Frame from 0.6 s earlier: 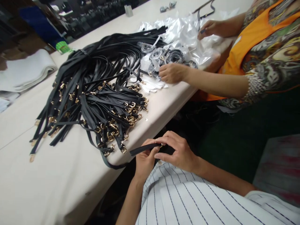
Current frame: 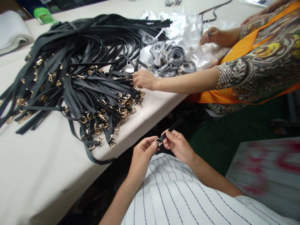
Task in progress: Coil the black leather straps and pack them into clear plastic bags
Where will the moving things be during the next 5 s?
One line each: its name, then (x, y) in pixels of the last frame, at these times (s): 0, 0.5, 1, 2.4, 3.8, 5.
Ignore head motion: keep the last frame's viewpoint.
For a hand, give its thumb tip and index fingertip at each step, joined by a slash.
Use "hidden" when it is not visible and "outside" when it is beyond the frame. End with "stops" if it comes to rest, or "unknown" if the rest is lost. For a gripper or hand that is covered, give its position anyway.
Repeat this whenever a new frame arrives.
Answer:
black leather strap with gold buckle: (161, 141) (160, 142) (159, 143) (156, 157) (161, 169) (156, 168)
left hand: (157, 143)/(157, 138) (159, 143)/(157, 141) (158, 145)/(155, 144) (155, 156)/(155, 156) (164, 171)/(163, 168) (159, 166)/(158, 170)
right hand: (167, 131)/(163, 135) (168, 134)/(165, 139) (168, 137)/(163, 142) (161, 167)/(154, 163) (161, 161)/(164, 165) (161, 165)/(154, 161)

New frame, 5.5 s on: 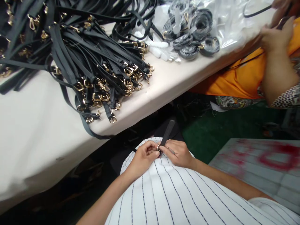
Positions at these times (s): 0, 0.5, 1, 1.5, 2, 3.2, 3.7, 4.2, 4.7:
black leather strap with gold buckle: (160, 148) (161, 146) (160, 146) (160, 147) (160, 148) (157, 146) (154, 149) stops
left hand: (163, 151)/(160, 150) (162, 148)/(157, 150) (159, 150)/(154, 150) (160, 150)/(154, 150) (160, 149)/(155, 149) (158, 146)/(155, 148) (156, 148)/(153, 150) stops
right hand: (164, 148)/(160, 149) (161, 144)/(165, 146) (162, 144)/(165, 147) (162, 143)/(164, 144) (163, 142)/(164, 144) (161, 148)/(158, 147) (158, 151)/(154, 151) (157, 153)/(150, 151) (157, 154)/(150, 153)

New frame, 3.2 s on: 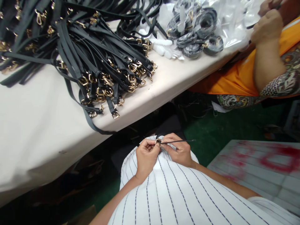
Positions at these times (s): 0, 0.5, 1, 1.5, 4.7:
black leather strap with gold buckle: (159, 142) (156, 145) (154, 148) (155, 148) (157, 138)
left hand: (160, 143)/(157, 145) (158, 144)/(154, 147) (154, 144)/(152, 146) (156, 144)/(153, 145) (157, 139)/(157, 137)
right hand: (163, 145)/(160, 143) (160, 147)/(156, 147) (159, 149)/(152, 147) (159, 151)/(152, 149) (156, 141)/(157, 140)

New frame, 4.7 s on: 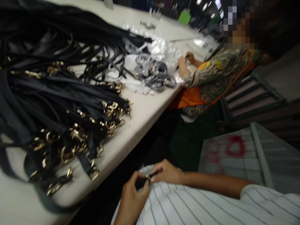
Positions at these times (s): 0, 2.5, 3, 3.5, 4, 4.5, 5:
black leather strap with gold buckle: (149, 178) hidden hidden hidden (147, 184) (147, 189) (148, 180)

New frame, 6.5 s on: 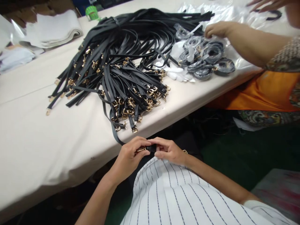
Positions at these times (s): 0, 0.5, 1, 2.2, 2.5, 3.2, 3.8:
black leather strap with gold buckle: (152, 148) (155, 151) (153, 149) (171, 155) (167, 162) (160, 168) (163, 164)
left hand: (148, 151)/(150, 146) (147, 154)/(154, 150) (126, 150)/(127, 149) (175, 162)/(175, 153) (175, 165)/(176, 160) (170, 172)/(171, 171) (159, 172)/(159, 169)
right hand: (156, 154)/(150, 142) (151, 158)/(148, 152) (174, 138)/(166, 136) (176, 165)/(166, 139) (176, 165)/(166, 147) (170, 166)/(164, 157) (174, 163)/(169, 158)

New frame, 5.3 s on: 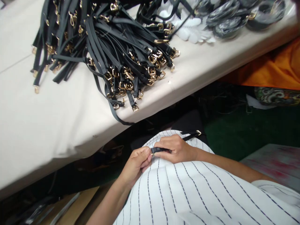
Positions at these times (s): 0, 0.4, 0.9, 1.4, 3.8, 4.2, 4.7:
black leather strap with gold buckle: (159, 149) (154, 147) (173, 143) (165, 138) (254, 72) (210, 110) (270, 129)
left hand: (148, 148)/(144, 162) (137, 146)/(141, 145) (161, 148)/(162, 145) (156, 141)/(158, 138) (168, 134)/(170, 125) (195, 111)/(202, 86) unknown
right hand: (159, 154)/(155, 151) (162, 153)/(157, 144) (187, 137)/(183, 127) (176, 138)/(168, 136) (285, 78)/(241, 54) (257, 124)/(206, 92) outside

